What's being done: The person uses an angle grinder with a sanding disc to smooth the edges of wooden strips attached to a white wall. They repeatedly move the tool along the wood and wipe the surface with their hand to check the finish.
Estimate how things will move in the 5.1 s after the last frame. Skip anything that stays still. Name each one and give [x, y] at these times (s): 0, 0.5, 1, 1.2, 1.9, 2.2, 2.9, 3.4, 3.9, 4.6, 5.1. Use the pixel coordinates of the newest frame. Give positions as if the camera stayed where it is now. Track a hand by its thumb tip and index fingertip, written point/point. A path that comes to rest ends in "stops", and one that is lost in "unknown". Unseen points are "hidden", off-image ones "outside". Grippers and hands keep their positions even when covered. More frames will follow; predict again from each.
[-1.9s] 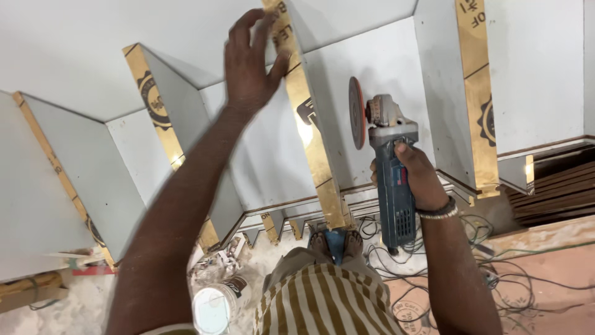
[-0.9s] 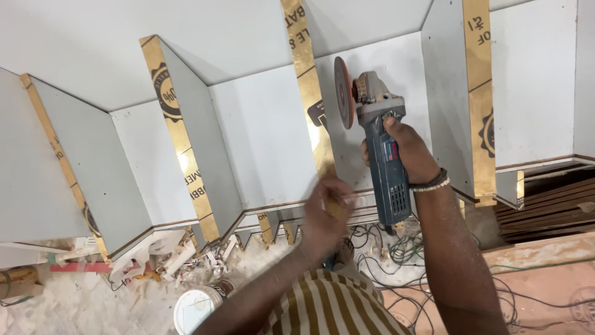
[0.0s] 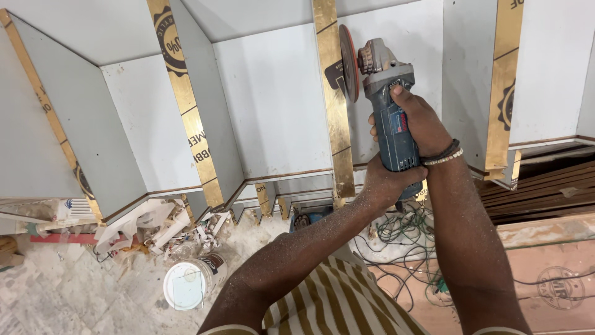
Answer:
blue angle grinder with sanding disc: [388, 110] [385, 142] [384, 200] [387, 227] [417, 214] [413, 208] [380, 48] [373, 56] [370, 74] [374, 87] [375, 133]
left hand: [425, 172]/[410, 158] [420, 200]/[407, 187] [417, 255]/[412, 243] [418, 291]/[408, 278] [328, 204]/[343, 187] [319, 125]/[306, 96] [314, 63]/[303, 42] [315, 59]/[303, 34] [314, 54]/[303, 33] [315, 51]/[305, 27] [298, 69]/[283, 40]
right hand: [398, 85]/[378, 105] [391, 120]/[374, 138] [386, 184]/[375, 197] [389, 214]/[377, 223] [442, 202]/[406, 200] [434, 195]/[400, 198] [394, 9]/[367, 35] [382, 21]/[362, 44] [380, 42]/[360, 64] [383, 57]/[362, 78] [387, 115]/[366, 123]

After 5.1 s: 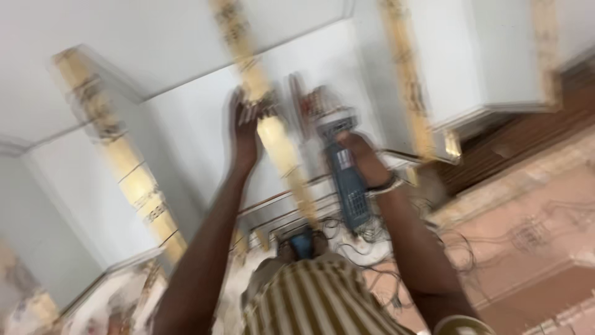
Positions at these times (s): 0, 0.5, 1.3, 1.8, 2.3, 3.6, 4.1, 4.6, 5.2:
blue angle grinder with sanding disc: [338, 151] [336, 209] [399, 260] [397, 255] [389, 229] [393, 217] [408, 221] [400, 216] [393, 203]
left hand: [257, 112]/[238, 91] [231, 110]/[238, 97] [266, 70]/[266, 63] [254, 40]/[255, 36] [248, 33]/[246, 24] [264, 47]/[257, 26] [252, 44]/[252, 20] [258, 29]/[254, 16] [230, 78]/[214, 80]
right hand: [344, 133]/[329, 144] [347, 199]/[326, 204] [419, 253]/[388, 236] [420, 245]/[386, 229] [413, 217]/[377, 212] [416, 203]/[381, 200] [435, 208]/[396, 202] [424, 203]/[384, 199] [418, 193]/[380, 185]

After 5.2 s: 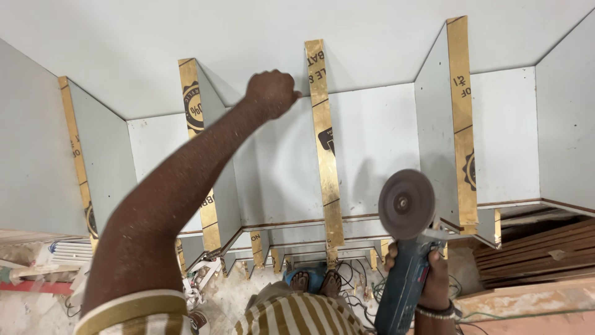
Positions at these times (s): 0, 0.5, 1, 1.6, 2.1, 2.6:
blue angle grinder with sanding disc: [410, 256] [409, 243] [404, 208] [377, 123] [367, 113] [367, 112]
left hand: [295, 100]/[281, 98] [311, 98]/[291, 97] [304, 73]/[303, 67] [302, 69]/[299, 56] stops
right hand: [438, 253]/[401, 235] [433, 249]/[404, 221] [432, 197]/[397, 187] [384, 93]/[364, 108] [372, 84]/[355, 100] [371, 83]/[355, 99]

